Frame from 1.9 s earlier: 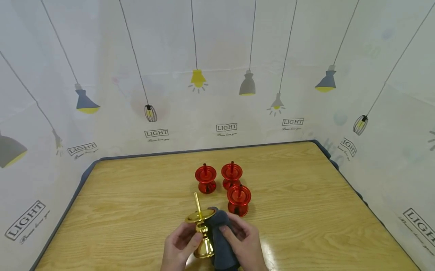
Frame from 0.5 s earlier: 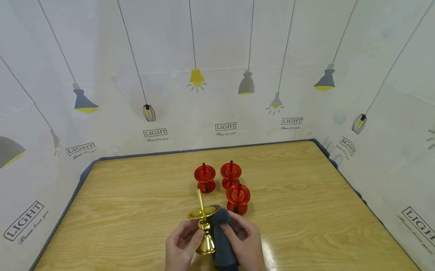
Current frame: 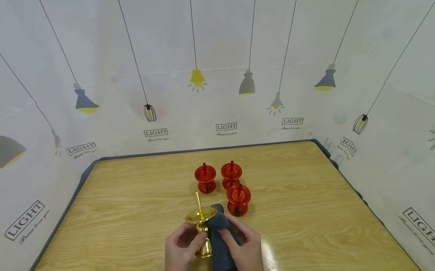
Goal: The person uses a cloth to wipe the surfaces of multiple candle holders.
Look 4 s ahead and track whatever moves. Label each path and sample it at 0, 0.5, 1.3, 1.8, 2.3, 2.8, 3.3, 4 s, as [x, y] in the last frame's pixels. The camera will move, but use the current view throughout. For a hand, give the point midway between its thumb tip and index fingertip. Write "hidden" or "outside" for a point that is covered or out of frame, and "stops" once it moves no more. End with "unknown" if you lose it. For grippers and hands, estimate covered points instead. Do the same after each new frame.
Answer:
gold candle holder: [202, 227] [206, 226] [201, 227] [204, 205] [207, 203] stops
dark gray and blue cloth: [220, 239] [226, 240] [229, 240] [257, 238] [263, 239] [293, 220] [272, 236] [272, 233]
left hand: [206, 224] [209, 220] [207, 222] [208, 201] [210, 199] [206, 201] [193, 206] [204, 210]
right hand: [220, 217] [223, 213] [234, 214] [262, 212] [269, 216] [287, 199] [251, 218] [245, 219]

